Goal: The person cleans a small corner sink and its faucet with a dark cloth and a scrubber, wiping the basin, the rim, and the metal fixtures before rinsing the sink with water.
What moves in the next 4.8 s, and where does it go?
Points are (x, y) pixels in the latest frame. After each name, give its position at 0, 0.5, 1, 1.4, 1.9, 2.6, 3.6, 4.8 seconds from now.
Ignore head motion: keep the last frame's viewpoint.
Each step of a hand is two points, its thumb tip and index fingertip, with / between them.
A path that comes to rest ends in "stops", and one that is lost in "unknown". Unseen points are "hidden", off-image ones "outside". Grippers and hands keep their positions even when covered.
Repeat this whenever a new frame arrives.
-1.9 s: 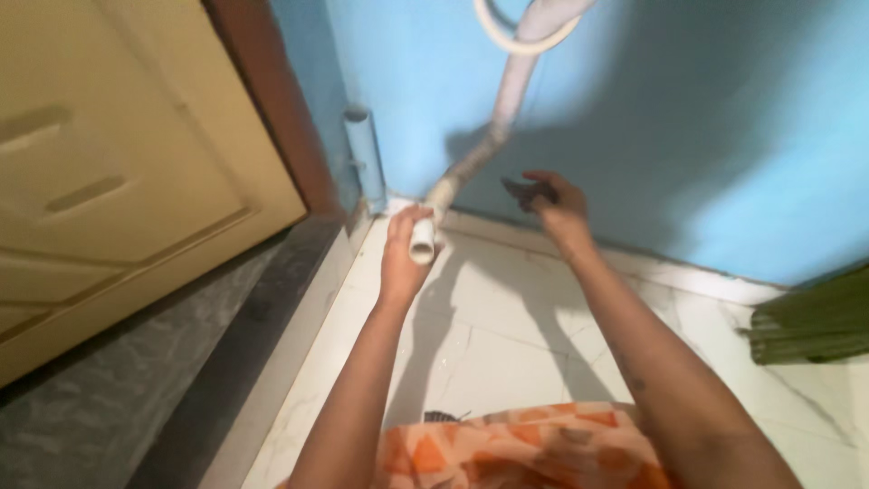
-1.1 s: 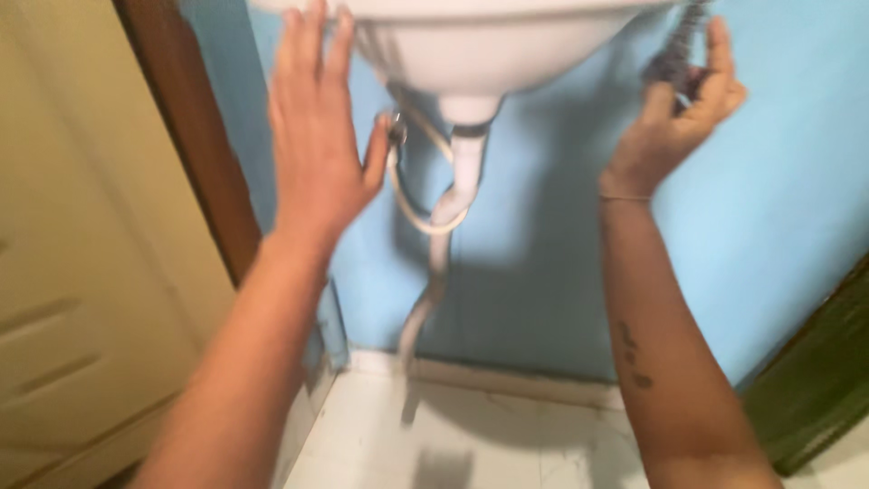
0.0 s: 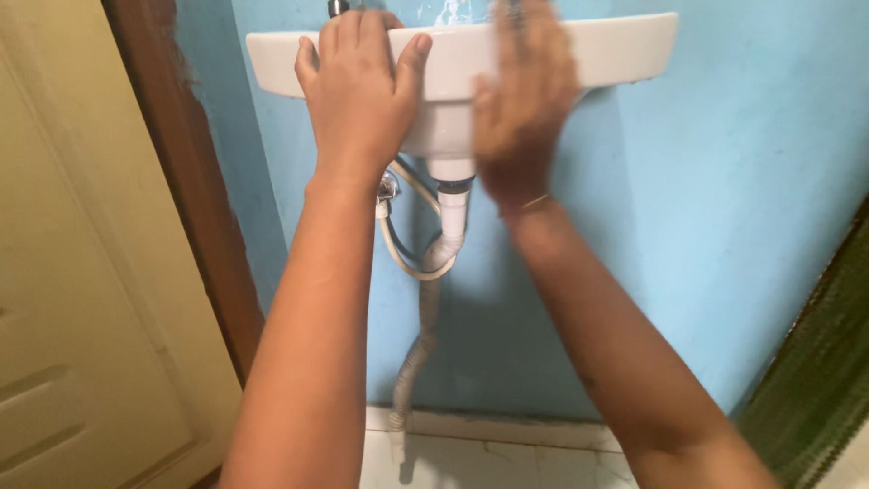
dark steel wool scrubber: (511, 16) (626, 32) (438, 49) (609, 37) (573, 42) (356, 51) (420, 100) (461, 113)
left hand: (421, 42)/(392, 35) (411, 47)/(387, 27) (403, 54)/(391, 40) (405, 60)/(391, 39) (386, 125)/(389, 48) (319, 146)/(292, 73) (337, 96)/(311, 27) (352, 202)/(365, 134)
right hand: (495, 81)/(519, 11) (561, 81)/(625, 26) (435, 116)/(441, 47) (543, 87)/(602, 32) (492, 108)/(552, 42) (359, 130)/(341, 54) (429, 138)/(399, 102) (436, 170)/(439, 119)

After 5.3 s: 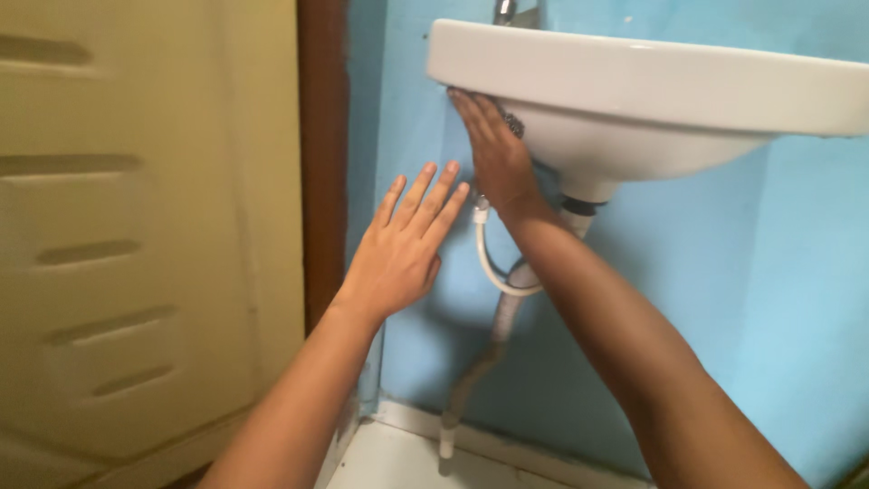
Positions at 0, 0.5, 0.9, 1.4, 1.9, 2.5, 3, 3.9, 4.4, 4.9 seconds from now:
dark steel wool scrubber: (505, 122) (559, 157) (593, 193) (597, 236) (586, 296) (499, 368) (497, 388) outside outside outside
white corrugated drain hose: (501, 336) (501, 336) (501, 336) (501, 336) (524, 312) (490, 340) (499, 334) (465, 344) (474, 353) (489, 358)
left hand: (424, 249)/(461, 182) (416, 262)/(451, 199) (514, 262)/(543, 211) (553, 294)/(549, 238) (539, 323)/(537, 262) (446, 440)/(434, 401) (422, 467)/(398, 427) (374, 434)/(388, 414) (363, 435)/(380, 422) (389, 445)/(407, 428)
right hand: (476, 148)/(468, 102) (558, 179)/(535, 149) (594, 224)/(583, 201) (593, 267)/(576, 250) (586, 322)/(577, 299) (499, 360)/(498, 339) (506, 382)/(496, 359) outside outside outside/(402, 484)

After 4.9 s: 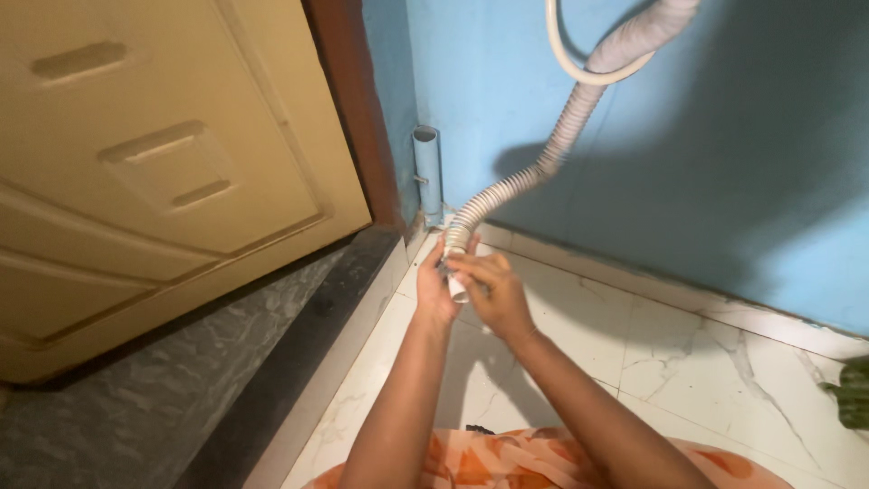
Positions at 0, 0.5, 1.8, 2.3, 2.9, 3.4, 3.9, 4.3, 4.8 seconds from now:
dark steel wool scrubber: (448, 270) (487, 265) (467, 280) (477, 289) (504, 259) (469, 227) (448, 111) (448, 142) (469, 196)
white corrugated drain hose: (546, 166) (536, 158) (537, 162) (541, 167) (532, 151) (527, 133) (541, 107) (554, 120) (532, 112)
left hand: (439, 238)/(456, 227) (438, 227)/(441, 211) (421, 226)/(452, 228) (424, 228)/(456, 225) (454, 247)/(452, 231) (451, 245)/(426, 207) (456, 223)/(425, 182) (456, 216)/(423, 177) (454, 211)/(422, 170)
right hand: (458, 276)/(449, 261) (474, 266)/(472, 253) (463, 283)/(456, 261) (467, 283)/(464, 265) (506, 228)/(507, 217) (441, 196)/(444, 201) (440, 72)/(450, 68) (438, 111)/(443, 112) (452, 182)/(455, 171)

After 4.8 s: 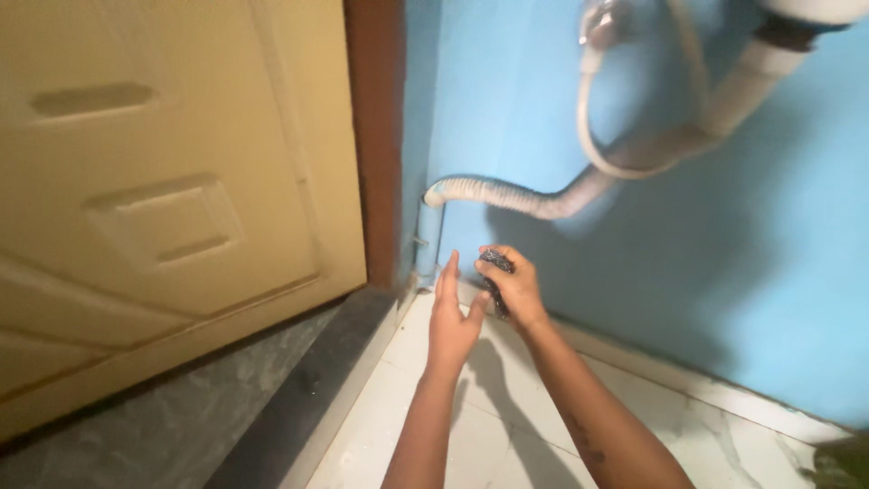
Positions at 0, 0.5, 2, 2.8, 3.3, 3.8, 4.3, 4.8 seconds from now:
dark steel wool scrubber: (496, 278) (648, 204) outside outside outside outside outside outside
left hand: (486, 296)/(454, 252) (526, 234)/(518, 185) outside outside outside outside outside outside
right hand: (479, 263)/(480, 251) (628, 198)/(638, 176) outside outside outside outside outside outside

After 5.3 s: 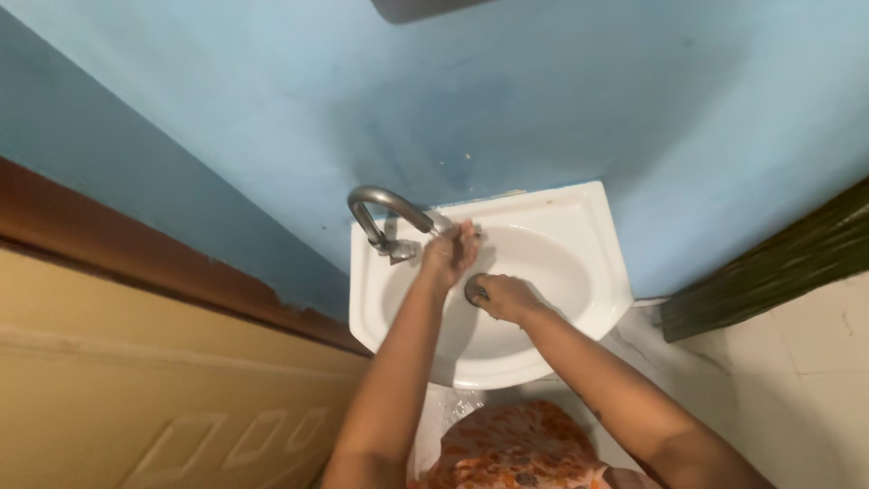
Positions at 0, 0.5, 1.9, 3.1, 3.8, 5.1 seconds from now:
dark steel wool scrubber: (478, 289) (482, 300) (500, 287) (500, 287) (500, 285) (445, 265)
chrome faucet handle: (403, 251) (403, 251) (403, 251) (417, 241) stops
left hand: (455, 225)/(470, 222) (455, 222)/(461, 237) (437, 306)/(432, 308) (455, 285)/(442, 267) (448, 289)/(449, 278) (406, 282)/(395, 258)
right hand: (477, 299)/(477, 294) (482, 300)/(478, 295) (430, 271)/(444, 283) (427, 261)/(417, 230) (489, 301)/(493, 277) (443, 279)/(445, 253)

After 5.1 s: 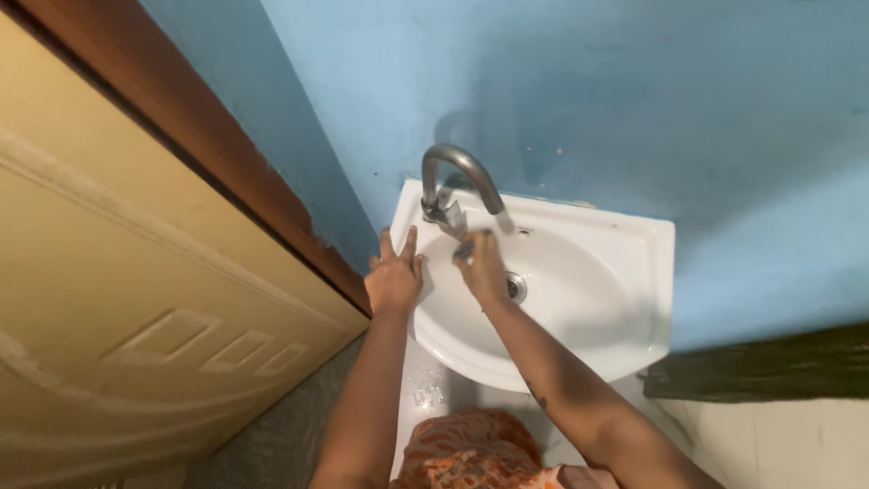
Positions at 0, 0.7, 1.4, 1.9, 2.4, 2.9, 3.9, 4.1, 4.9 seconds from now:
dark steel wool scrubber: (464, 251) (411, 249) (558, 301) (439, 272) (437, 269) (585, 312) (535, 302) (526, 288) (551, 292)
left hand: (421, 257)/(415, 229) (396, 250)/(389, 225) (398, 248)/(396, 224) (406, 246)/(390, 228) (409, 238)/(386, 223) (420, 243)/(389, 221) (556, 322)/(534, 288) (574, 312)/(543, 270) (570, 296)/(547, 282)
right hand: (455, 266)/(465, 240) (429, 282)/(407, 245) (540, 327)/(545, 308) (439, 285)/(437, 272) (435, 264)/(444, 255) (559, 324)/(565, 318) (616, 271)/(623, 239) (614, 278)/(631, 239) (608, 280)/(627, 245)

